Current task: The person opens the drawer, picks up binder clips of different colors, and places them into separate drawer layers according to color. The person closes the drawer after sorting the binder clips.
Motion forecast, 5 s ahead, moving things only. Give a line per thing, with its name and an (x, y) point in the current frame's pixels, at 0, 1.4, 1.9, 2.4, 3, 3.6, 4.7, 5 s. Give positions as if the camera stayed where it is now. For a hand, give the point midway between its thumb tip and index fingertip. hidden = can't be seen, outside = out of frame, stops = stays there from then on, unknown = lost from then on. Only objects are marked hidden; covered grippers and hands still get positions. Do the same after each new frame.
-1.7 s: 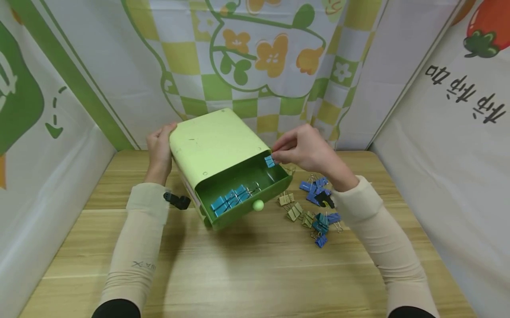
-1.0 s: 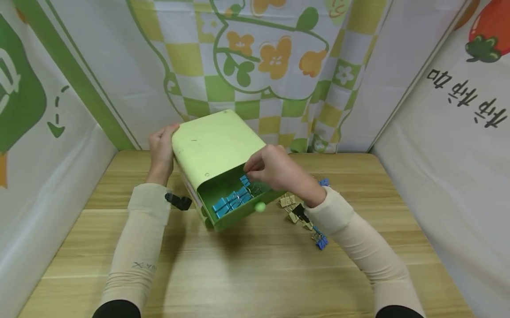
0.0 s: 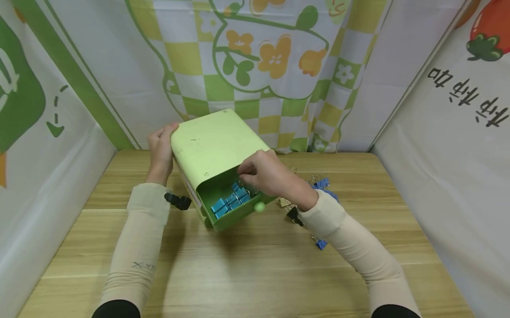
teal binder clip: (323, 222) (323, 222) (323, 222) (323, 222) (321, 228) (317, 219) (299, 160) (283, 159)
right hand: (232, 177) (301, 180) (315, 197) (317, 207) (316, 215) (314, 205) (302, 151) (285, 149)

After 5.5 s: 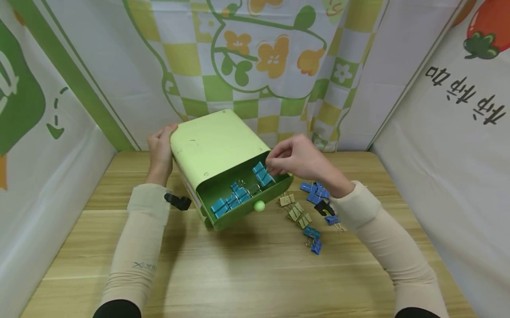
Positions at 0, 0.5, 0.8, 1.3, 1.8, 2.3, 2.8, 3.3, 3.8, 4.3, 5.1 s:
teal binder clip: (262, 174) (253, 185) stops
teal binder clip: (312, 233) (312, 233) (312, 233) (312, 233) (312, 233) (312, 233) (312, 233) (313, 231) (312, 229) (311, 224) (313, 198)
right hand: (260, 164) (252, 176) (251, 179) (254, 177) (265, 162) (286, 171) (302, 214) (307, 233) (304, 231) (306, 219) (312, 190)

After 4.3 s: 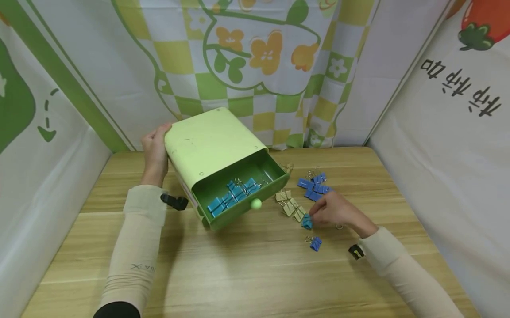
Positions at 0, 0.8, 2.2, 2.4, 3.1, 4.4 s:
teal binder clip: (308, 222) (310, 195) (264, 162) (260, 167) (259, 182) (260, 182)
right hand: (303, 216) (309, 187) (261, 156) (257, 161) (257, 171) (260, 219)

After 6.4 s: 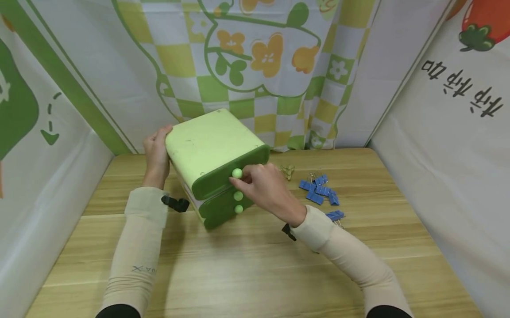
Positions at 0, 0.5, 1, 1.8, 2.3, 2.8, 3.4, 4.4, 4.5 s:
green drawer with round knob: (228, 196) (228, 196) (228, 196) (231, 195) (238, 199) (241, 206) (244, 211) stops
right hand: (230, 183) (230, 185) (231, 192) (233, 200) (241, 207) (250, 221) (254, 230) (271, 230) (280, 222)

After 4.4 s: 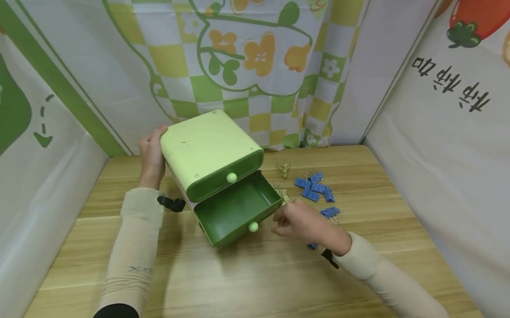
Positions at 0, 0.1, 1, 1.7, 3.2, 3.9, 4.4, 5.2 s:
yellow binder clip: hidden hidden (292, 215) (292, 219) (239, 210) (221, 231) stops
right hand: (267, 227) (275, 220) (280, 208) (287, 207) (237, 200) (219, 223) (216, 225) (237, 204)

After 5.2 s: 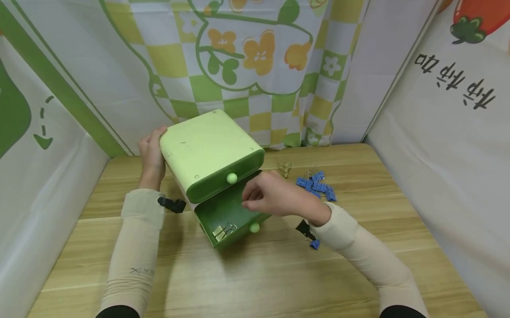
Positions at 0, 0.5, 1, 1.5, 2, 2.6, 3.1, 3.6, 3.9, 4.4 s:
yellow binder clip: hidden (286, 205) (286, 205) (286, 205) (288, 208) (296, 216) (300, 199) (300, 174) (288, 176) (258, 195)
right hand: (237, 205) (260, 182) (273, 182) (271, 190) (273, 197) (287, 203) (297, 186) (302, 163) (289, 164) (257, 180)

